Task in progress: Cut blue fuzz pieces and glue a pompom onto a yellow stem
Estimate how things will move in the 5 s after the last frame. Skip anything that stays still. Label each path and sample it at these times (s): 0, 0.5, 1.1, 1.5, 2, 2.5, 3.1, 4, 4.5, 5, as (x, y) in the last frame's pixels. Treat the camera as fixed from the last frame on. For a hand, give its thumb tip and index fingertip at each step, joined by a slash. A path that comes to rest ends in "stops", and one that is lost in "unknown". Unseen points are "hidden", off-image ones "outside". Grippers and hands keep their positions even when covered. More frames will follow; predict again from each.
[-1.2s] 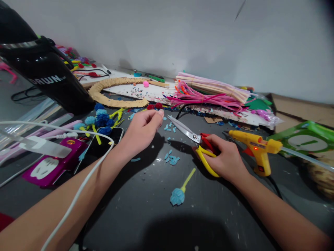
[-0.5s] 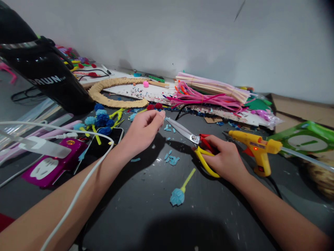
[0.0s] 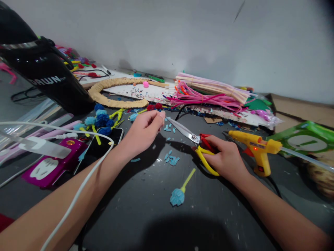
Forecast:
scissors with red and yellow handles: (196, 139) (200, 138) (200, 138) (204, 135) (202, 135) (202, 135) (203, 135) (198, 138) stops
small light blue fuzz piece: (165, 118) (170, 125) hidden hidden hidden hidden hidden hidden hidden hidden
small light blue fuzz piece: (169, 139) (169, 139) (169, 139) (169, 139) (172, 138) (173, 128) (172, 121) (168, 113) stops
left hand: (167, 113)/(160, 130) (171, 125)/(160, 136) (170, 141)/(168, 145) (167, 137)/(173, 135) (168, 139)/(170, 140) (172, 125)/(168, 130) (172, 122)/(169, 122) (169, 117)/(166, 122) stops
right hand: (199, 153)/(199, 145) (198, 151)/(206, 148) (197, 150)/(204, 147) (198, 148)/(208, 147) (197, 149)/(206, 146) (197, 149)/(206, 146) (197, 150)/(208, 147) (196, 153)/(203, 148) (198, 151)/(200, 145) (199, 151)/(200, 144)

